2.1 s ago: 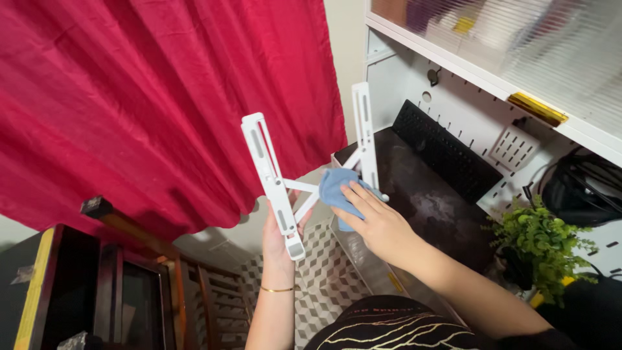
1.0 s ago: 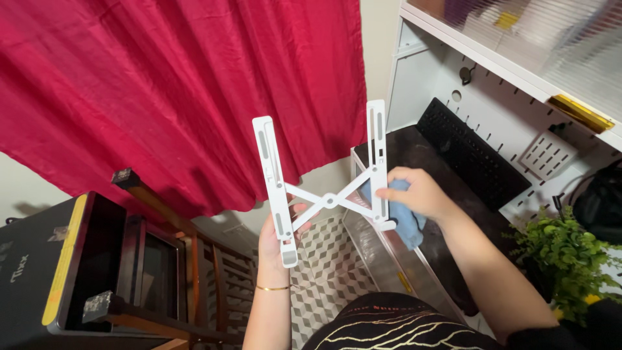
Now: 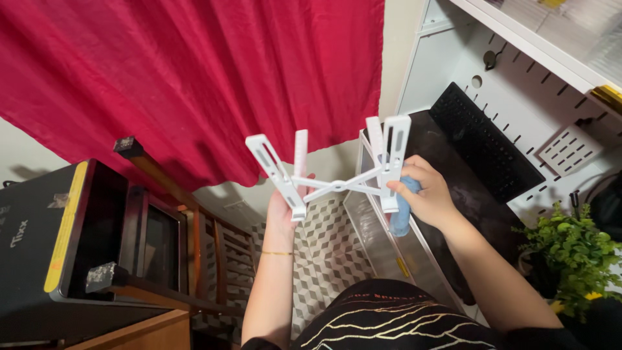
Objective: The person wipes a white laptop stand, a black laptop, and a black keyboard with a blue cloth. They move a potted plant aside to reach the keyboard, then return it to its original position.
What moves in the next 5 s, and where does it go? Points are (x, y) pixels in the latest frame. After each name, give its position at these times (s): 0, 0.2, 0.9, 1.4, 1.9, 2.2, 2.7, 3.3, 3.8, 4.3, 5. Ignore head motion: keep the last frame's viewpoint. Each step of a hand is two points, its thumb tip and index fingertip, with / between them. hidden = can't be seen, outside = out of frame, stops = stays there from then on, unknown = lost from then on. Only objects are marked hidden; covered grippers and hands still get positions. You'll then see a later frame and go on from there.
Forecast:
white folding laptop stand: (338, 185) (339, 175) (332, 176) (315, 188) (317, 187) (316, 186) (316, 187) (319, 186) (318, 186) (321, 184) (324, 184)
blue cloth: (402, 206) (400, 206) (365, 199) (419, 185) (404, 170) (418, 162) (421, 160) (391, 187) (407, 172) (412, 177) (411, 177)
left hand: (287, 177)/(303, 173) (277, 181)/(290, 179) (331, 165)/(333, 167) (314, 170)/(306, 164) (318, 174)/(315, 169) (317, 168)/(312, 163) (317, 169)/(312, 161) (320, 170)/(313, 155) (318, 169)/(311, 153) (322, 167)/(316, 149) (327, 168)/(321, 147)
right hand: (391, 186)/(391, 180) (390, 181)/(391, 177) (351, 204)/(357, 200) (412, 191)/(422, 171) (391, 203)/(374, 187) (404, 193)/(389, 173) (402, 185)/(395, 172) (384, 222)/(364, 203) (398, 208)/(381, 190) (392, 210)/(379, 195) (396, 213)/(384, 196)

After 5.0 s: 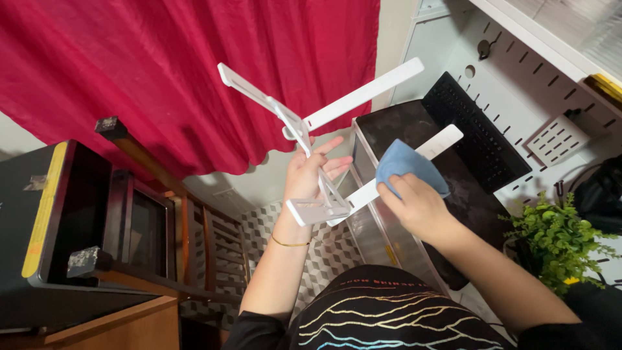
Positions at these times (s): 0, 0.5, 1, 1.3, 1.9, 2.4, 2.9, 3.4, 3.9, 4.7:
white folding laptop stand: (320, 173) (313, 173) (308, 171) (300, 173) (315, 180) (311, 185) (301, 188) (299, 189) (319, 195) (361, 206)
blue cloth: (408, 165) (404, 166) (420, 147) (436, 140) (405, 68) (378, 136) (403, 148) (437, 148) (462, 227) (486, 318)
left hand: (322, 157)/(316, 135) (315, 158)/(310, 136) (311, 156)/(307, 134) (303, 159)/(297, 134) (324, 172)/(323, 149) (319, 183)/(322, 159) (307, 182)/(312, 162) (307, 184)/(311, 166) (325, 186)/(325, 170) (368, 196)/(362, 178)
right hand: (393, 203)/(380, 185) (383, 205)/(374, 193) (406, 180)/(397, 170) (426, 175)/(420, 162) (416, 106)/(405, 91) (332, 156)/(324, 143) (377, 144)/(379, 130) (441, 134)/(444, 127) (464, 213)/(472, 201) (460, 314)/(458, 300)

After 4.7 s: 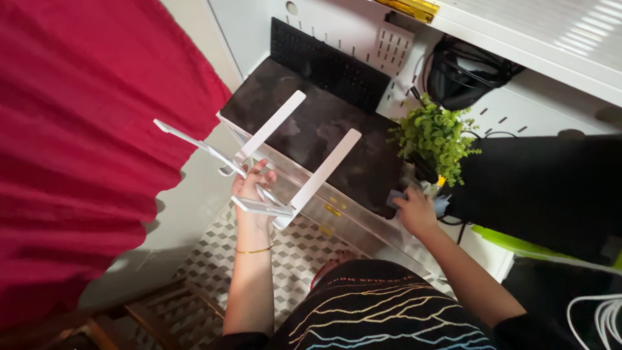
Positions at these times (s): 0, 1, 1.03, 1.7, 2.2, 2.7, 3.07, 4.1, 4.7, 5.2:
white folding laptop stand: (262, 189) (267, 185) (264, 185) (229, 205) (200, 211) (210, 196) (243, 177) (273, 124) stops
left hand: (260, 176)/(247, 162) (271, 177)/(260, 163) (268, 177)/(257, 163) (220, 188)/(203, 177) (195, 196)/(184, 183) (209, 184)/(202, 170) (240, 166)/(229, 156) (266, 119)/(259, 117) (274, 116)/(267, 116) (270, 115)/(264, 117)
right hand: (401, 212)/(395, 203) (381, 197)/(383, 193) (378, 191)/(381, 188) (258, 224)/(246, 214) (243, 192)/(233, 191) (260, 183)/(251, 180) (289, 162)/(283, 157) (302, 110)/(302, 106) (301, 115)/(300, 110) (297, 115)/(295, 111)

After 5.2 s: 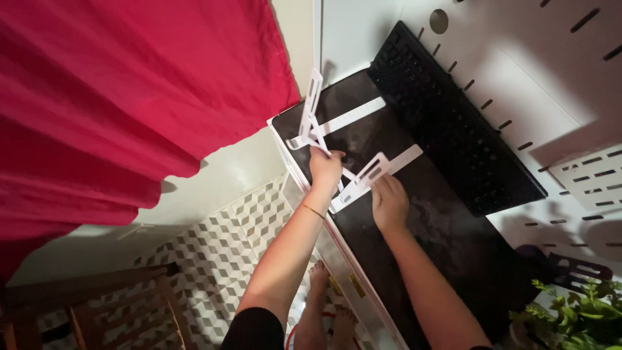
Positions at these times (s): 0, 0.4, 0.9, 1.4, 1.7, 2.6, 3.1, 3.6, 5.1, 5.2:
white folding laptop stand: (340, 168) (339, 169) (337, 166) (341, 155) (340, 154) (335, 154) (334, 154) (338, 155) stops
left hand: (337, 154)/(328, 151) (331, 153)/(321, 151) (330, 151)/(318, 150) (339, 145)/(321, 144) (339, 146)/(320, 143) (321, 126)/(303, 119) (334, 92)/(327, 98) (329, 90)/(327, 111) (334, 101)/(330, 114) (333, 100)/(331, 112)
right hand: (374, 184)/(375, 176) (376, 179)/(374, 172) (377, 175)/(376, 171) (381, 178)/(383, 169) (382, 175)/(385, 167) (388, 179)/(390, 170) (398, 178)/(398, 166) (392, 183)/(393, 174) stops

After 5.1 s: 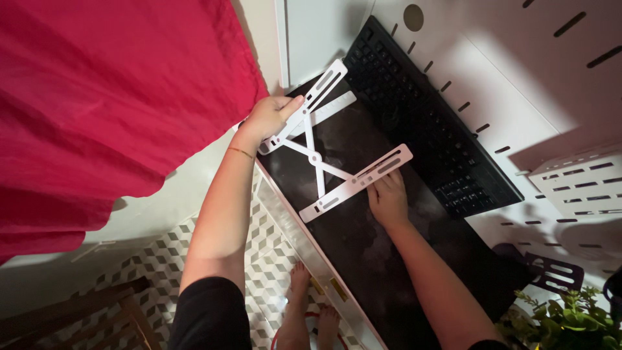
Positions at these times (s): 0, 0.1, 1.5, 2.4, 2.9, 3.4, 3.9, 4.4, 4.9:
left hand: (303, 99)/(300, 113) (302, 98)/(301, 110) (313, 94)/(316, 108) (283, 119)/(274, 106) (271, 148)/(270, 138) (269, 147)/(269, 140) (310, 216)/(293, 197) (312, 222)/(301, 211) (313, 224)/(301, 213)
right hand: (368, 181)/(368, 172) (369, 181)/(369, 171) (367, 183)/(367, 173) (367, 183)/(368, 172) (368, 180)/(368, 171) (367, 177)/(368, 170) (372, 178)/(374, 168) (372, 186)/(372, 172) (382, 187)/(376, 174)

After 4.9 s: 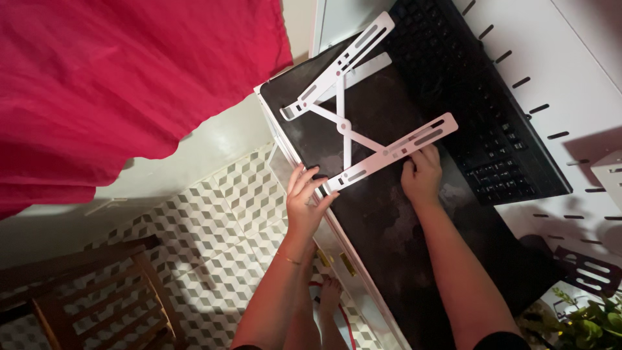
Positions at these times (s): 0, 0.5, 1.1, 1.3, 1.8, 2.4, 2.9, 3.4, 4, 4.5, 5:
white folding laptop stand: (344, 126) (343, 128) (343, 129) (344, 126) (365, 113) stops
left hand: (335, 193)/(324, 181) (335, 196)/(324, 184) (338, 205)/(322, 181) (338, 204)/(323, 178) (335, 220)/(326, 182) (337, 201)/(317, 171) outside/(438, 315) outside outside outside/(547, 311) (582, 336)/(544, 315)
right hand: (411, 159)/(406, 146) (396, 156)/(401, 143) (413, 160)/(414, 139) (409, 178)/(408, 146) (405, 213)/(417, 180) (401, 242)/(413, 218) outside outside outside outside outside

